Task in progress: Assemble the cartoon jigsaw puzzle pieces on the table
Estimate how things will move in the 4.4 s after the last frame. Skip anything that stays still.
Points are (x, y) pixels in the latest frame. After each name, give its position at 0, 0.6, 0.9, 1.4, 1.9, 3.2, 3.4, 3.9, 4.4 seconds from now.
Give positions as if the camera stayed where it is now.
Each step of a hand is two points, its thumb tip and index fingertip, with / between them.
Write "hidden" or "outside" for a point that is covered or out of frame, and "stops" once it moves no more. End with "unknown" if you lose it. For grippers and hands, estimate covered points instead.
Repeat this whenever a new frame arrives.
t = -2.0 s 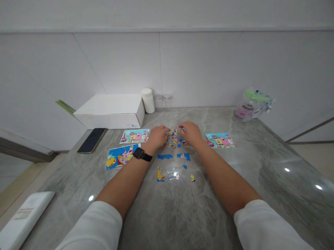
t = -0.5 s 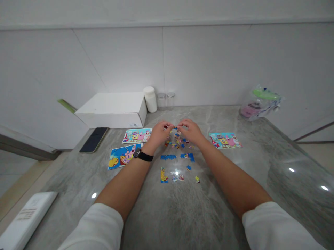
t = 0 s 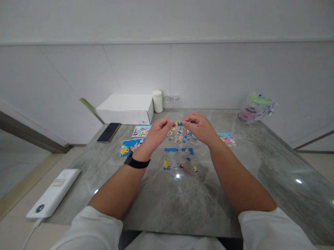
blue and yellow puzzle piece: (178, 124) (172, 148) (172, 147) (171, 150) (171, 150) (173, 152) (173, 152) (173, 151) (185, 143)
left hand: (173, 122)/(174, 127) (169, 148)/(169, 151) (168, 147)/(169, 151) (169, 148)/(168, 152) (169, 149)/(168, 153) (175, 154)/(172, 158) (174, 154)/(172, 158) (174, 153)/(172, 157) (176, 159)/(177, 161)
right hand: (182, 122)/(183, 126) (176, 146)/(177, 148) (177, 144)/(178, 148) (175, 147)/(176, 150) (175, 145)/(177, 150) (174, 147)/(174, 150) (174, 147)/(175, 150) (174, 147)/(176, 149) (186, 144)/(187, 147)

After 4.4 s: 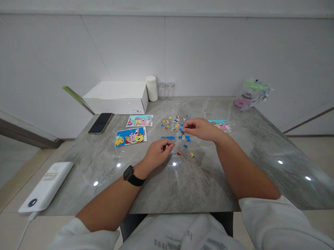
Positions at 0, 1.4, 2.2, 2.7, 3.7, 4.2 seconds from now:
blue and yellow puzzle piece: (182, 130) (193, 141) (191, 142) stops
left hand: (173, 146)/(174, 148) (190, 159)/(192, 150) (192, 157)/(191, 145) (192, 156)/(191, 145) (177, 139)/(179, 132) (165, 131)/(163, 134)
right hand: (183, 131)/(184, 134) (194, 139)/(195, 141) (192, 142)/(191, 144) (192, 142)/(189, 141) (193, 141)/(189, 138) (194, 139)/(187, 136)

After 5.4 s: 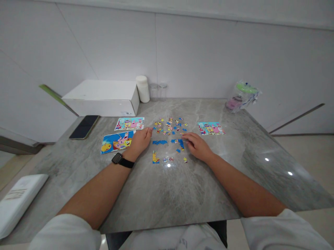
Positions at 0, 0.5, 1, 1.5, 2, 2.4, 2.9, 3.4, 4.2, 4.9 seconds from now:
left hand: (152, 129)/(150, 137) (149, 127)/(150, 134) (152, 129)/(152, 134) (152, 131)/(154, 132) (153, 131)/(155, 131) (154, 132)/(156, 131) (158, 136)/(161, 130) (157, 135)/(160, 131) (157, 135)/(160, 132) (152, 133)/(157, 128)
right hand: (188, 142)/(180, 138) (196, 113)/(193, 110) (194, 122)/(192, 120) (192, 126)/(188, 123) (190, 126)/(186, 125) (182, 130)/(179, 131) (175, 130)/(171, 130) (174, 130)/(174, 129) (185, 124)/(185, 124) (174, 130)/(173, 129)

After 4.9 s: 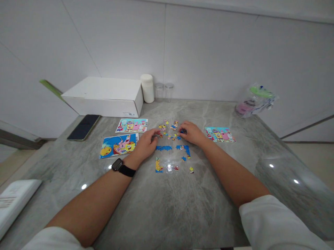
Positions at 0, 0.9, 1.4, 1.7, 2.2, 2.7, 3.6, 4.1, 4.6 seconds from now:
blue puzzle piece: hidden hidden hidden (173, 127) (172, 125) (163, 137) (162, 147) (154, 140) (156, 141)
left hand: (156, 138)/(161, 132) (159, 135)/(161, 129) (171, 128)/(172, 124) (170, 127)/(171, 127) (169, 125)/(168, 128) (161, 139)/(160, 144) (161, 149)/(159, 154) (152, 143)/(150, 146) (153, 143)/(152, 147)
right hand: (179, 134)/(178, 133) (178, 131)/(174, 128) (178, 130)/(175, 129) (180, 129)/(178, 128) (176, 127)/(175, 127) (172, 140)/(170, 141) (178, 156)/(171, 156) (173, 155)/(170, 154) (154, 141)/(155, 141)

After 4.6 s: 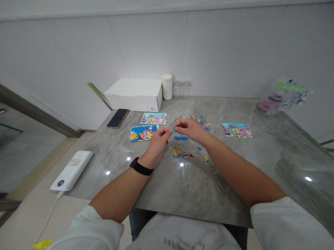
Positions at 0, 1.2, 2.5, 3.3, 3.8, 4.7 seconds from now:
blue puzzle piece: (175, 129) (175, 144) (175, 139) (175, 141) stops
left hand: (174, 130)/(172, 134) (175, 150)/(170, 148) (174, 153)/(177, 149) stops
right hand: (174, 130)/(174, 130) (177, 142)/(175, 142) (178, 138)/(176, 137) stops

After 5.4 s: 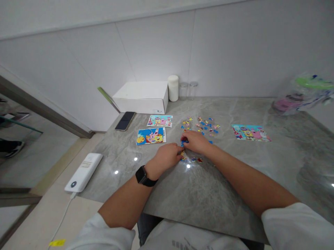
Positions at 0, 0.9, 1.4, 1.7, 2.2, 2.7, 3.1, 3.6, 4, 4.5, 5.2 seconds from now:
left hand: (181, 156)/(183, 153) (181, 156)/(184, 153) (181, 156)/(184, 152) (181, 156)/(184, 152) (182, 156)/(184, 152) (182, 155)/(184, 152) (185, 151)/(187, 145) (186, 153)/(187, 146) (186, 153)/(187, 147) (183, 149)/(186, 144) (182, 159)/(186, 146)
right hand: (185, 144)/(182, 141) (185, 143)/(182, 142) (185, 143)/(182, 142) (184, 142)/(182, 142) (188, 141)/(187, 141) (187, 142)/(186, 141) (189, 143)/(189, 141) (189, 144)/(189, 142) (190, 144)/(189, 142) (193, 136)/(192, 136) (195, 145)/(193, 142)

